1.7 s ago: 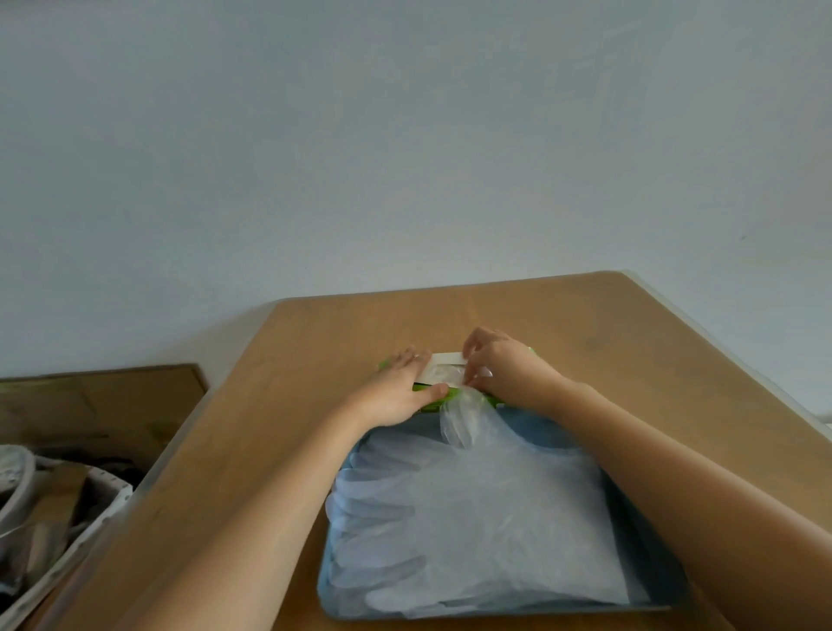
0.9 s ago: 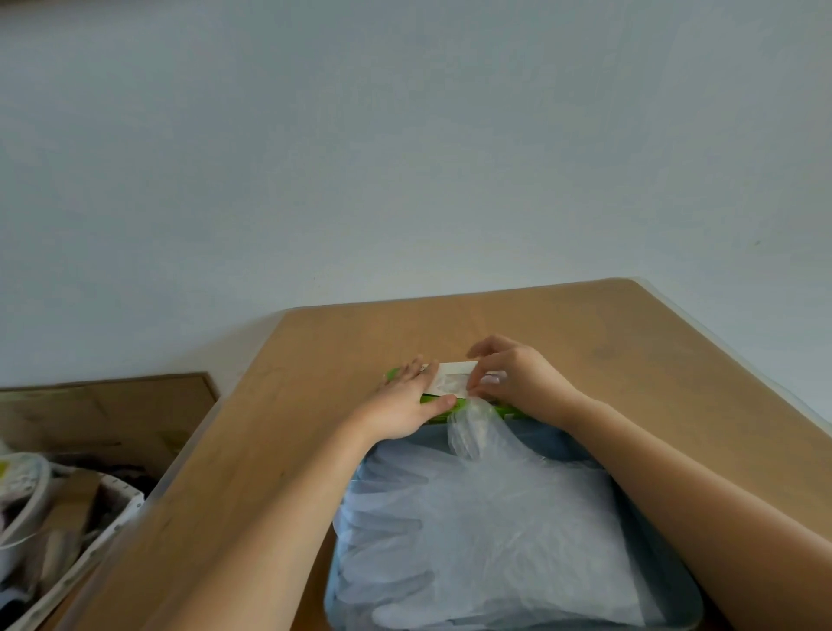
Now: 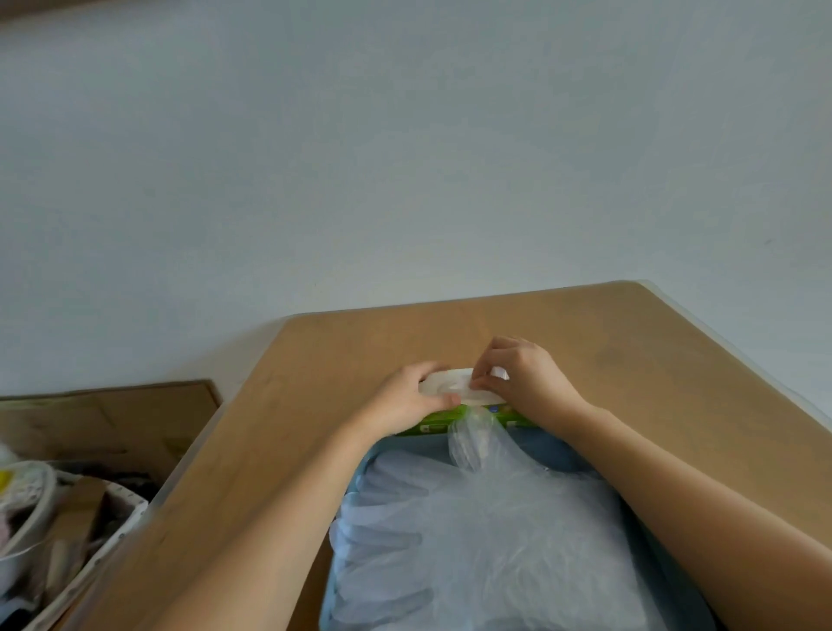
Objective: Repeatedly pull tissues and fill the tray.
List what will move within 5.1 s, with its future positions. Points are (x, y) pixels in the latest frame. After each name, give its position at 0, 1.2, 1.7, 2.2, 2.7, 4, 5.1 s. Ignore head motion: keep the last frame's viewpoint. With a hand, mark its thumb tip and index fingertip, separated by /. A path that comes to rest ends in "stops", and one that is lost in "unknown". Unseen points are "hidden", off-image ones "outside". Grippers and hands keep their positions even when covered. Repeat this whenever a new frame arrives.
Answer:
green and white glove box: (458, 403) (482, 405) (482, 405) (474, 393) (477, 393) (472, 400) (472, 400)
clear plastic glove: (455, 383) (479, 368) (480, 364) (500, 356) (523, 318) (487, 538) (473, 536)
left hand: (463, 394)/(451, 360) (496, 352)/(481, 354) (489, 348)/(475, 361) (459, 383)/(485, 379) (480, 399)/(486, 400) (363, 506)/(344, 487) (508, 583)/(472, 508)
right hand: (471, 382)/(475, 381) (491, 344)/(492, 355) (485, 357)/(500, 361) (487, 346)/(504, 362) (569, 278)/(551, 294) (508, 475)/(534, 493) (559, 604)/(507, 488)

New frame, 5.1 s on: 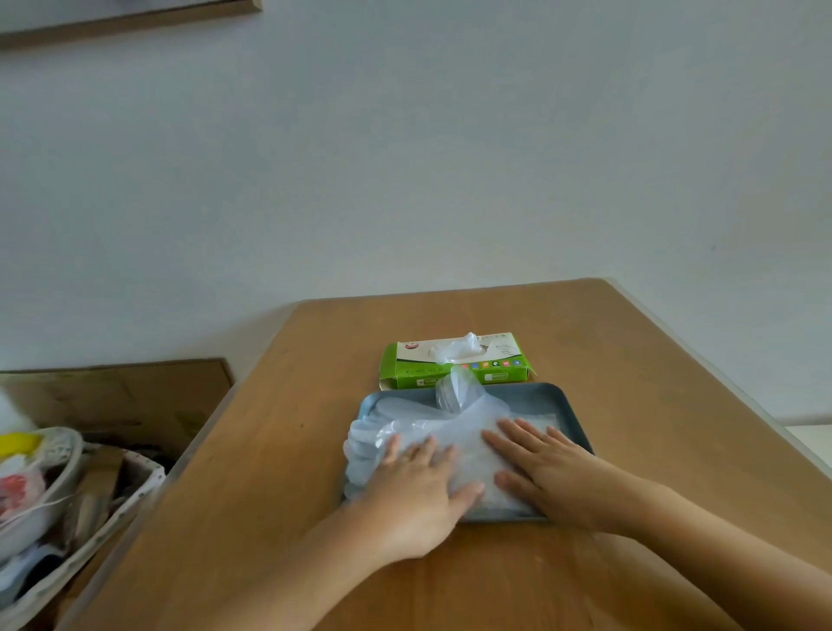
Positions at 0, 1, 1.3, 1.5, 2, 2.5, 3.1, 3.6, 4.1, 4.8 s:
clear plastic glove: (459, 347) (459, 347) (459, 347) (459, 347) (459, 347) (459, 347) (451, 332) (458, 326) (466, 305) (489, 400)
left hand: (475, 479)/(453, 438) (485, 427)/(473, 381) (371, 395)/(393, 358) (437, 452)/(463, 451) (377, 429)/(335, 451) (440, 366)/(428, 337) (455, 356)/(453, 353) (465, 349)/(452, 350) (430, 327)/(430, 308) (462, 348)/(472, 378)
right hand: (507, 478)/(479, 421) (518, 500)/(496, 422) (523, 501)/(504, 423) (523, 500)/(503, 424) (524, 500)/(499, 426) (483, 356)/(477, 321) (451, 312)/(451, 317) (456, 298)/(453, 307) (457, 219)/(457, 236) (503, 316)/(525, 283)

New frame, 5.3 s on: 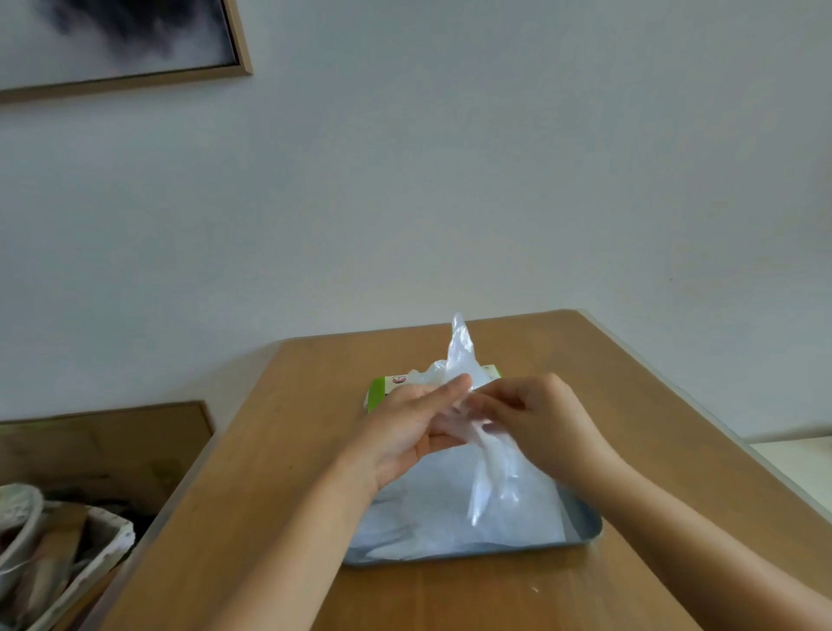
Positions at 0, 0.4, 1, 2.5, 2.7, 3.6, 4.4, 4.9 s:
clear plastic glove: (484, 436) (479, 377) (556, 358) (460, 484) (467, 489) (462, 493) (456, 487) (453, 494)
left hand: (473, 378)/(484, 408) (418, 373)/(429, 376) (401, 343)/(333, 316) (407, 405)/(402, 386) (486, 491)/(484, 475) (438, 456)/(418, 458) (475, 527)/(421, 526) (469, 459)/(469, 438)
right hand: (467, 400)/(460, 411) (507, 338)/(501, 355) (495, 315)/(514, 332) (522, 464)/(511, 432) (522, 471)/(508, 439) (475, 419)/(433, 413) (478, 504)/(470, 451) (474, 524)/(458, 458)

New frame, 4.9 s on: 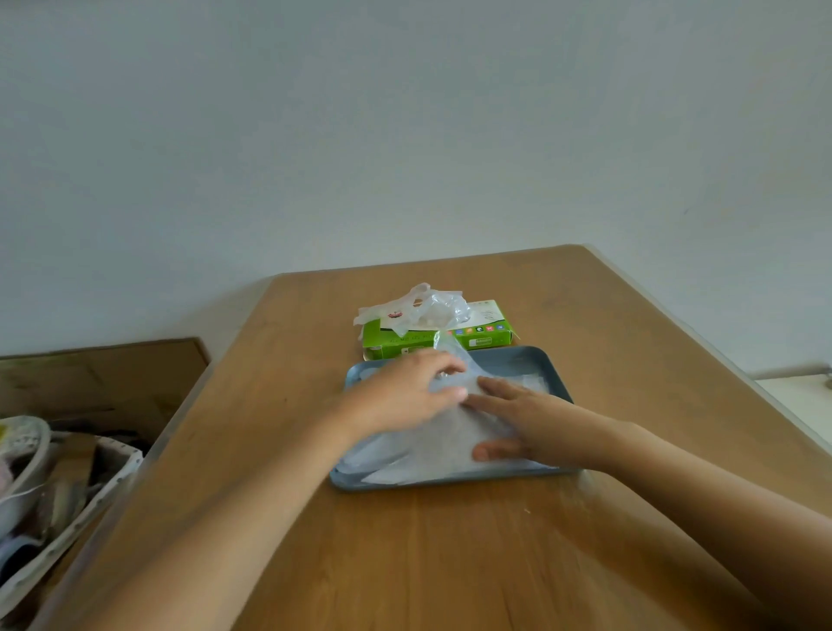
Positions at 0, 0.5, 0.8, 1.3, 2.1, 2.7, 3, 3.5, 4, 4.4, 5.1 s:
clear plastic glove: (421, 310) (421, 310) (403, 308) (490, 269) (511, 358) (565, 344) (527, 357) (454, 352) (414, 366) (449, 421) (461, 419)
left hand: (466, 391)/(466, 371) (434, 399)/(419, 349) (410, 335)/(400, 342) (440, 304)/(403, 334) (458, 299)/(469, 314) (406, 294)/(366, 293) (504, 304)/(498, 282) (391, 321)/(376, 334) (367, 317)/(363, 334) (396, 387)/(384, 385) (500, 446)/(465, 372)
right hand: (469, 453)/(454, 391) (482, 355)/(474, 337) (419, 311)/(410, 301) (478, 213)/(475, 220) (516, 308)/(511, 310) (528, 287)/(517, 308) (476, 307)/(462, 336) (516, 278)/(466, 329) (470, 339)/(462, 352) (520, 391)/(537, 401) (485, 393)/(477, 359)

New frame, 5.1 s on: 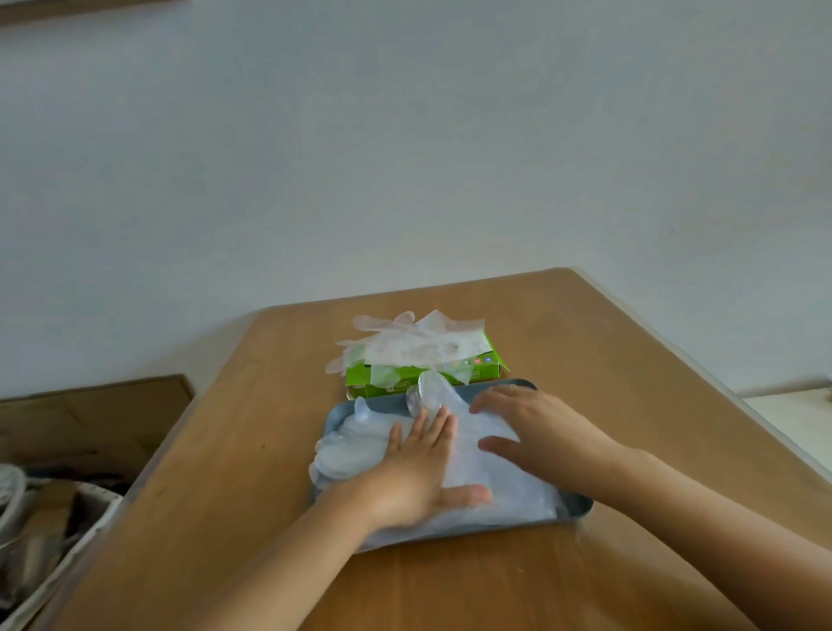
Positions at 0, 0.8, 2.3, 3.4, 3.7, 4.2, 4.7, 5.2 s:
clear plastic glove: (416, 345) (416, 345) (411, 334) (433, 466) (442, 466) (440, 464) stops
left hand: (489, 492)/(452, 410) (403, 391)/(391, 358) (341, 326)/(350, 345) (304, 405)/(347, 377) (473, 473)/(462, 415) (427, 487)/(394, 418) (356, 344)/(344, 362) (343, 351)/(342, 345)
right hand: (471, 435)/(462, 396) (466, 389)/(442, 343) (467, 286)/(459, 280) (517, 475)/(524, 475) (507, 497)/(520, 487) (508, 500)/(470, 439) (507, 356)/(515, 339) (515, 357)/(511, 345)

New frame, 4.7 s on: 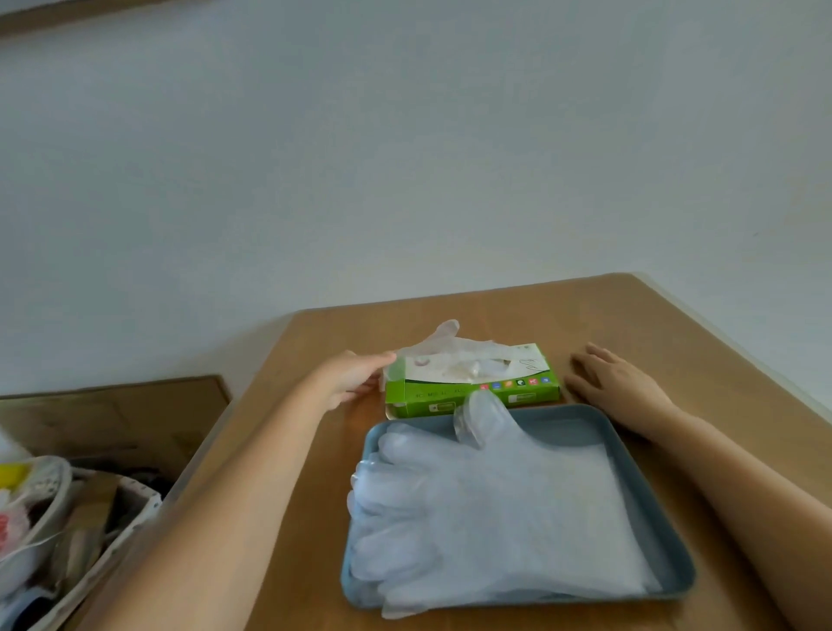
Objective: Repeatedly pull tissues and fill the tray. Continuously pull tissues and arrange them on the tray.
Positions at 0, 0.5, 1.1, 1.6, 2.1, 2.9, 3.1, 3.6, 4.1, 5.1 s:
clear plastic glove: (446, 354) (444, 351) (450, 355) (488, 375) (595, 493) (481, 502) (485, 499) (507, 497) (510, 501) (509, 494)
left hand: (397, 356)/(382, 373) (382, 362)/(382, 355) (432, 331)/(427, 294) (473, 318)/(455, 266) (540, 444)/(548, 440) (414, 452)/(397, 457) (399, 441)/(386, 447) (533, 492)/(525, 442) (536, 511)/(518, 507) (527, 512)/(502, 513)
right hand: (567, 375)/(574, 354) (576, 376)/(570, 362) (505, 309)/(484, 329) (491, 365)/(473, 397) (660, 458)/(673, 517) (552, 421)/(571, 450) (565, 440)/(562, 457) (548, 446)/(558, 454) (519, 465)/(505, 451) (493, 442)/(493, 422)

